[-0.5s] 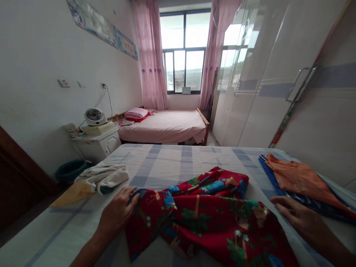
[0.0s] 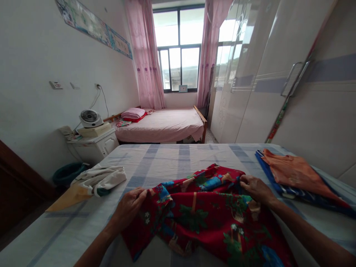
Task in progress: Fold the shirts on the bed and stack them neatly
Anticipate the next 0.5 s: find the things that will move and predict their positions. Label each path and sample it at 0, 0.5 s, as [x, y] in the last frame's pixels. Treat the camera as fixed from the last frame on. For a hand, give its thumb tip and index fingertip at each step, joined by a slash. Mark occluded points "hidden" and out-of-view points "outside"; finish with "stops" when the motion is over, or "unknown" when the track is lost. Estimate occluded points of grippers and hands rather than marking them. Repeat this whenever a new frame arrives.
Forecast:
left hand: [148, 190]/[151, 198] [156, 194]/[161, 195]

